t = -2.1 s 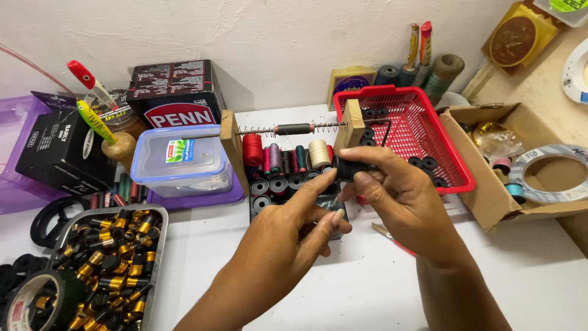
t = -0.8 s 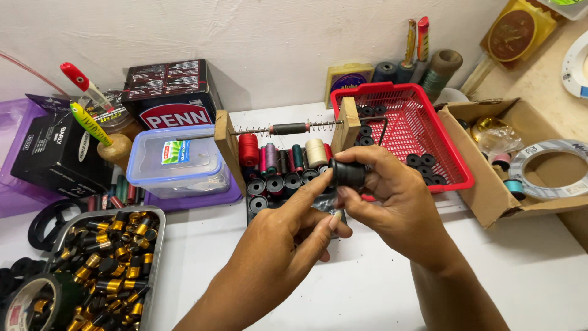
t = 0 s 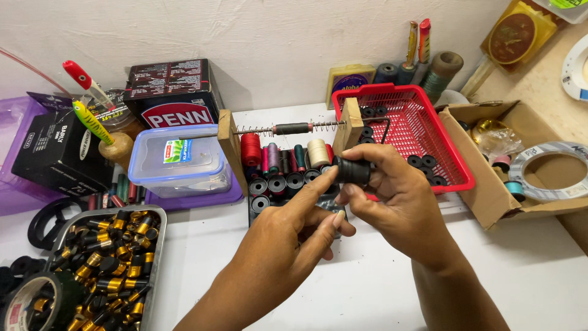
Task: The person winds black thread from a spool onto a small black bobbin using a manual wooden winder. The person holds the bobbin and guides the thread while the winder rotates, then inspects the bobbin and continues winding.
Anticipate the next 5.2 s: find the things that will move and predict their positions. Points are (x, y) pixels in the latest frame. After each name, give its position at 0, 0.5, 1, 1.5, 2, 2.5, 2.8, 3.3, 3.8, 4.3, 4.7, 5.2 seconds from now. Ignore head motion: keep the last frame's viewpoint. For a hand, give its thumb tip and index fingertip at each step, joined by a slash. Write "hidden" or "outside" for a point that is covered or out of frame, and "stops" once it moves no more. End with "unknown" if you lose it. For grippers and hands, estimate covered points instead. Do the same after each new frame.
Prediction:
right hand: (348, 191)/(348, 158) (345, 190)/(344, 160) (345, 196)/(347, 158) (356, 180)/(346, 146) (342, 190)/(341, 150) (349, 181)/(337, 150) (346, 182)/(342, 152) (363, 167)/(350, 139) (345, 183)/(346, 152) (361, 165)/(343, 149) (348, 183)/(345, 153) (348, 181)/(341, 150)

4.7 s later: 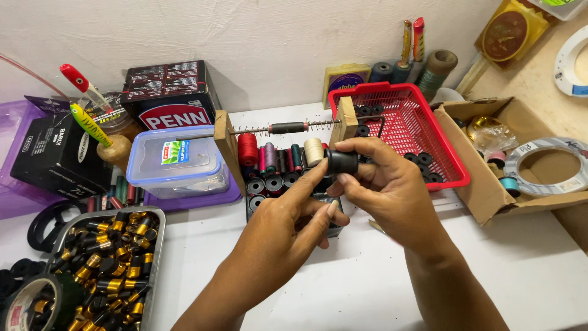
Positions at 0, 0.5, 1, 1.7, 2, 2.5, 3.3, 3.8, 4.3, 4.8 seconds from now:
small black bobbin: (342, 162) (341, 161) (341, 162) (342, 162) (340, 159) (341, 159) (363, 158) (347, 226) (342, 187) (362, 156)
left hand: (332, 213)/(330, 160) (330, 211)/(329, 158) (331, 208)/(329, 157) (330, 209)/(331, 158) (330, 208)/(328, 155) (329, 209)/(328, 157) (331, 209)/(334, 214) (311, 187)/(313, 185) (287, 205)/(284, 198) (317, 227)/(313, 227)
right hand: (342, 180)/(339, 150) (341, 178)/(335, 148) (351, 167)/(333, 140) (342, 178)/(334, 149) (352, 158)/(334, 143) (344, 172)/(333, 142) (373, 170)/(375, 151) (364, 237)/(354, 209) (347, 205)/(347, 184) (360, 173)/(366, 151)

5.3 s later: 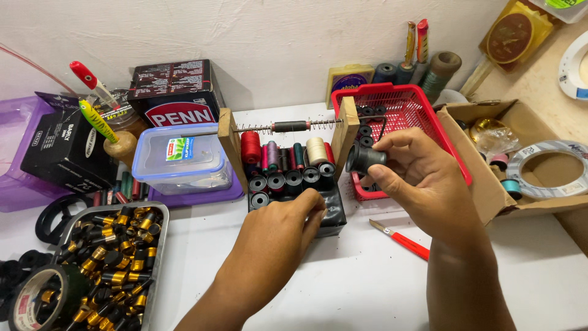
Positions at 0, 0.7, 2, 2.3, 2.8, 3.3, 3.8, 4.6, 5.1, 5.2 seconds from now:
small black bobbin: (366, 160) (352, 195) (359, 155) (362, 154) (358, 171) (341, 232) (345, 184) (357, 166) (363, 156) (363, 156)
left hand: (321, 214)/(315, 215) (308, 189)/(305, 192) (321, 212)/(315, 212) (318, 206)/(314, 207) (320, 193)/(321, 193) (301, 171)/(297, 166) (303, 205)/(302, 203) (318, 217)/(315, 214) stops
right hand: (375, 170)/(379, 152) (363, 204)/(361, 185) (355, 172)/(364, 154) (362, 168)/(373, 149) (368, 183)/(373, 164) (348, 244)/(349, 223) (347, 201)/(355, 185) (356, 185)/(364, 165) (363, 172)/(366, 158) (363, 173)/(369, 153)

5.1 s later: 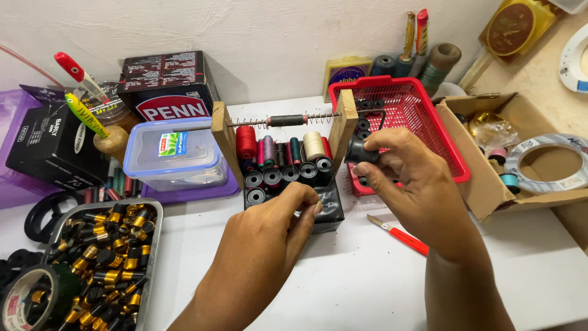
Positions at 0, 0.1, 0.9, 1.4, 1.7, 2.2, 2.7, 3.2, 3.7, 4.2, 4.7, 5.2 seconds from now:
small black bobbin: (362, 152) (362, 151) (360, 148) (360, 149) (360, 150) (356, 157) (347, 171) (342, 193) (330, 205) (342, 171) (355, 157) (356, 162)
left hand: (315, 212)/(313, 210) (315, 212)/(312, 208) (309, 206)/(307, 203) (310, 206)/(308, 203) (314, 205)/(310, 203) (313, 203)/(308, 201) (316, 200)/(310, 199) (311, 189)/(306, 190) (280, 177)/(274, 180) (298, 209)/(294, 209) (307, 213)/(300, 214) (309, 204)/(302, 204)
right hand: (362, 168)/(365, 153) (362, 169)/(368, 148) (362, 169)/(370, 140) (361, 169)/(369, 140) (361, 170)/(370, 140) (361, 171)/(365, 152) (360, 180)/(358, 166) (355, 202)/(348, 184) (337, 222)/(336, 201) (347, 195)/(351, 165) (354, 181)/(364, 152) (364, 180)/(369, 156)

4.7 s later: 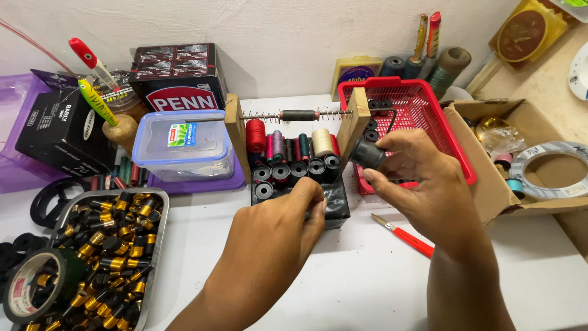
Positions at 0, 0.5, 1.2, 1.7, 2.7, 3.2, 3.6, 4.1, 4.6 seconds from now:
small black bobbin: (368, 154) (370, 158) (360, 179) (350, 227) (358, 163) (368, 154) (363, 171) (354, 190) (346, 236)
left hand: (319, 207)/(312, 207) (320, 198)/(313, 199) (321, 193)/(316, 194) (310, 178)/(306, 178) (317, 206)/(312, 207) (322, 204)/(314, 207) (325, 198)/(318, 202) (323, 192)/(320, 193) (294, 164)/(294, 154)
right hand: (367, 177)/(379, 148) (378, 176)/(384, 153) (378, 188)/(371, 172) (369, 236)/(358, 214) (363, 189)/(369, 161) (371, 175)/(381, 147) (378, 179)/(379, 164) (372, 196)/(366, 183) (360, 248)/(352, 228)

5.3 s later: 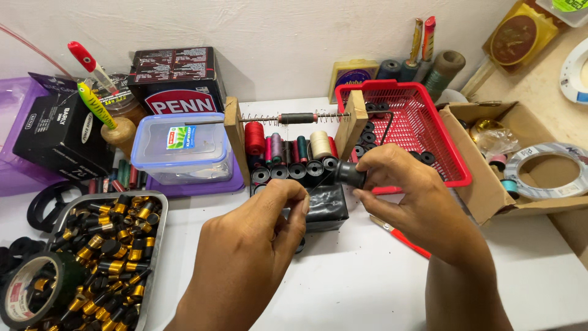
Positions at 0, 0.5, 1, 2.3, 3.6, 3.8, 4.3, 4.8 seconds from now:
small black bobbin: (350, 175) (364, 158) (373, 144) (370, 146) (354, 169) (350, 175) (338, 211) (340, 177)
left hand: (302, 210)/(302, 207) (306, 212)/(302, 211) (312, 210)/(306, 210) (320, 204)/(313, 209) (314, 191)/(310, 195) (315, 189)/(310, 192) (303, 175)/(300, 176) (307, 192)/(303, 192)
right hand: (357, 197)/(360, 174) (367, 178)/(372, 156) (378, 162)/(382, 143) (376, 166)/(389, 140) (368, 178)/(371, 161) (366, 184)/(368, 167) (354, 219)/(348, 199) (347, 200)/(353, 176)

